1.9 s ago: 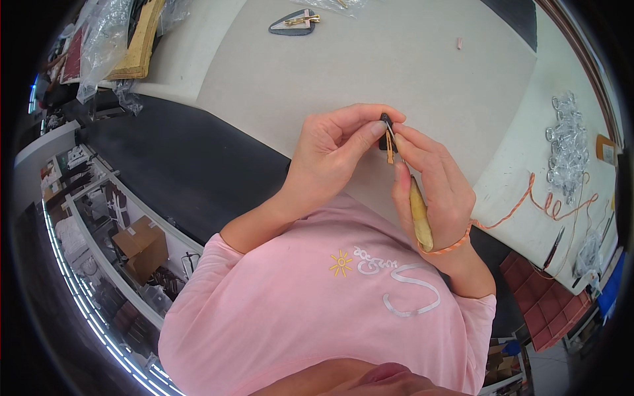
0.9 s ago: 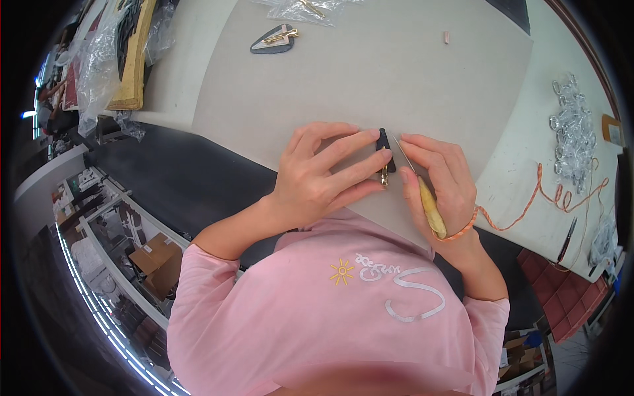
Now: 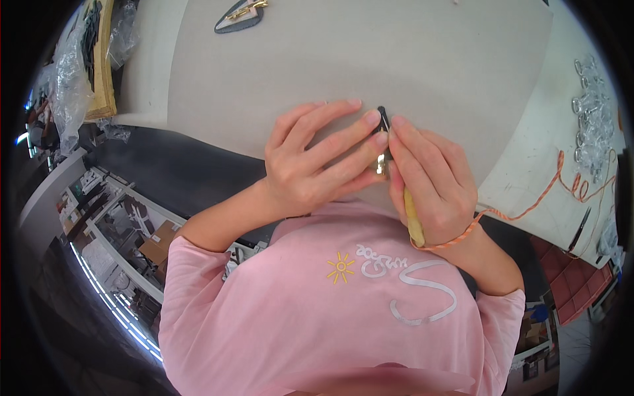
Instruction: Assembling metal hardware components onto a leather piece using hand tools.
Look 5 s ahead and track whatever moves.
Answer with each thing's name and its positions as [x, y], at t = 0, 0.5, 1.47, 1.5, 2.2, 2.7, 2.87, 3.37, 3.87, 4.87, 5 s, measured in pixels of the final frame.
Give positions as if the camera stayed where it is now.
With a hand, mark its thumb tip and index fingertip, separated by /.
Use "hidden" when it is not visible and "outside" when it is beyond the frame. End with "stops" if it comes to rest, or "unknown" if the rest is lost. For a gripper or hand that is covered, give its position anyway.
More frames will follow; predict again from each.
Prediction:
awl with yellow handle: [409, 203] [426, 195] [422, 201] [422, 200] [436, 187] [439, 189] [436, 190] [432, 184] [438, 185] [424, 191] [426, 190]
left hand: [377, 171]/[380, 136] [373, 165]/[375, 141] [376, 166]/[384, 141] [376, 166]/[384, 140] [376, 168]/[384, 145] [382, 171]/[381, 149] [382, 171]/[380, 149] [376, 171]/[382, 135] [377, 171]/[379, 139] [376, 170]/[384, 133] [378, 170]/[385, 132]
right hand: [402, 160]/[393, 137] [407, 158]/[408, 133] [410, 160]/[401, 138] [410, 159]/[402, 139] [415, 150]/[408, 122] [416, 154]/[406, 127] [415, 156]/[404, 127] [410, 150]/[404, 127] [414, 150]/[407, 124] [407, 153]/[411, 126] [406, 153]/[410, 126]

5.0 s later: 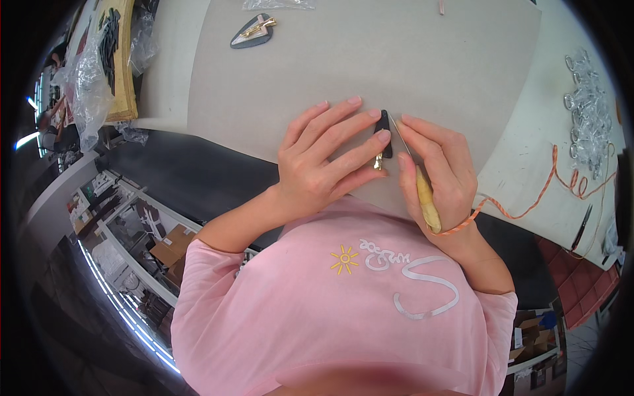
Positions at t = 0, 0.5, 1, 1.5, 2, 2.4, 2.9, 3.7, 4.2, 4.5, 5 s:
awl with yellow handle: [422, 187] [415, 192] [417, 195] [423, 186] [422, 191] [425, 193] [435, 186] [429, 190] [440, 188] [438, 182] [414, 187]
right hand: [404, 154]/[405, 128] [406, 156]/[398, 135] [408, 159]/[397, 140] [404, 155]/[402, 127] [410, 153]/[397, 133] [408, 158]/[401, 139] [412, 154]/[408, 129] [409, 153]/[400, 132] [414, 159]/[404, 138] [415, 150]/[407, 129] [407, 149]/[396, 132]

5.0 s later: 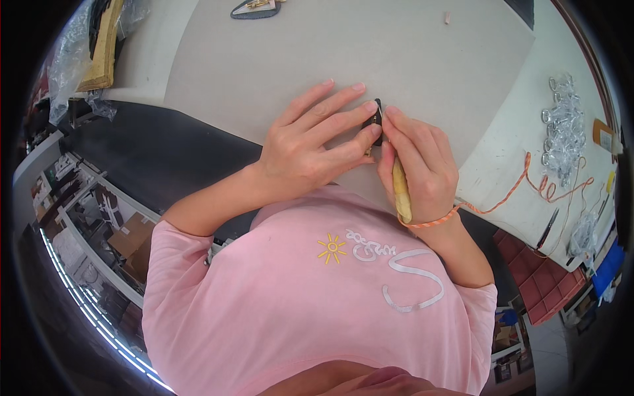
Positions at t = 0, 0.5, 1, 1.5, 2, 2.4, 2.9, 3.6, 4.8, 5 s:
awl with yellow handle: [399, 178] [411, 178] [422, 175] [412, 174] [418, 171] [412, 177] [414, 171] [430, 175] [437, 171] [427, 168]
left hand: [366, 157]/[377, 131] [365, 156]/[367, 137] [366, 157]/[379, 132] [365, 150]/[374, 128] [366, 156]/[377, 131] [367, 159]/[377, 131] [368, 146]/[381, 126] [370, 139]/[378, 118] [284, 173]/[299, 149] [388, 223]/[405, 210]
right hand: [394, 142]/[388, 124] [395, 141]/[393, 119] [399, 141]/[395, 121] [394, 140]/[393, 123] [398, 139]/[397, 114] [397, 141]/[394, 118] [401, 135]/[396, 122] [409, 137]/[402, 121] [417, 138]/[407, 120] [409, 134]/[399, 119]

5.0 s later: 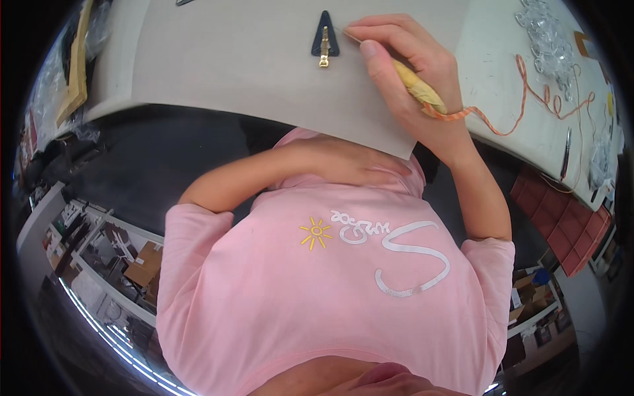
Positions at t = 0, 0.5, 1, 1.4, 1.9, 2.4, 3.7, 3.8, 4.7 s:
black triangular leather piece with gold clip: [325, 38] [325, 38] [325, 38] [325, 38] [325, 38] [357, 32] [338, 29] [350, 30] [355, 33]
awl with yellow handle: [407, 78] [432, 64] [472, 53] [515, 62] [513, 29] [432, 54] [429, 41] [453, 47] [447, 32]
large gray work mat: [302, 30] [302, 30] [302, 30] outside outside outside stops
left hand: [389, 174]/[405, 157] [258, 167]/[277, 147] [246, 17]/outside [310, 90]/[298, 22] [323, 121]/[315, 45] [328, 59]/[362, 27] [320, 59]/[343, 21] [330, 60]/[355, 24] [342, 66]/[352, 34]
right hand: [372, 44]/[356, 33] [386, 38]/[374, 21] [438, 23]/[420, 5] [496, 22]/[470, 2] outside [398, 30]/[387, 9] [401, 7]/outside [416, 6]/[404, 6] [389, 3]/[394, 22]

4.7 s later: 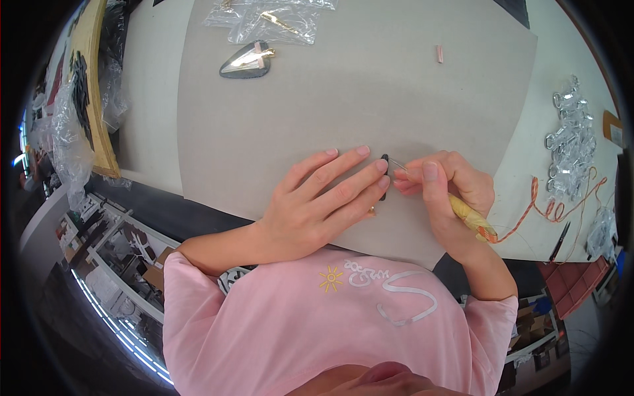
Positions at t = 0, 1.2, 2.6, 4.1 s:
awl with yellow handle: [459, 207] [465, 195] [500, 169] [463, 188]
left hand: [367, 207]/[379, 182] [374, 204]/[375, 185] [357, 205]/[380, 180] [392, 164]/[387, 133]
right hand: [417, 162]/[417, 184] [421, 154]/[416, 174] [438, 115]/[440, 139] [404, 147]/[404, 133]

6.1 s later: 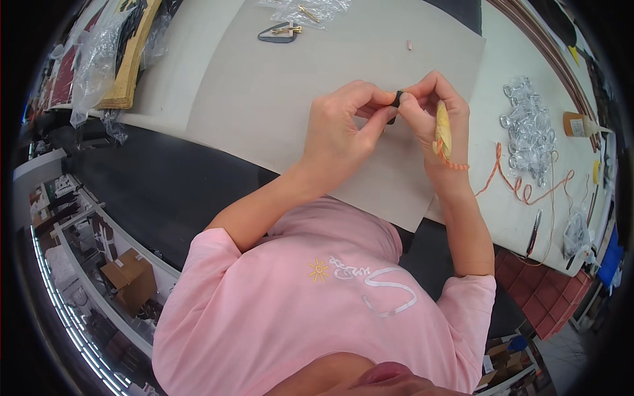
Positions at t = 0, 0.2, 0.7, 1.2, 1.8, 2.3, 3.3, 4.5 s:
black triangular leather piece with gold clip: [394, 107] [387, 102] [380, 102] [383, 97] [382, 90] [387, 100] [383, 88] [369, 119]
awl with yellow handle: [442, 123] [446, 126] [417, 136] [422, 128] [426, 128] [431, 121] [437, 119] [488, 119]
dark red thread snips: [533, 235] [533, 235] [533, 235] [533, 235] [533, 235] [533, 235] [533, 235] [572, 234]
left hand: [388, 108]/[393, 101] [383, 99]/[386, 92] [379, 98]/[383, 81] [380, 95]/[381, 79] [380, 87]/[382, 84] [386, 93]/[385, 94] [382, 90]/[382, 86] [377, 127]/[388, 113]
right hand: [401, 97]/[410, 102] [398, 92]/[398, 95] [395, 96]/[392, 86] [392, 91]/[391, 84] [390, 91]/[390, 83] [390, 87]/[395, 91] [394, 87]/[388, 87] [583, 230]/[586, 212]

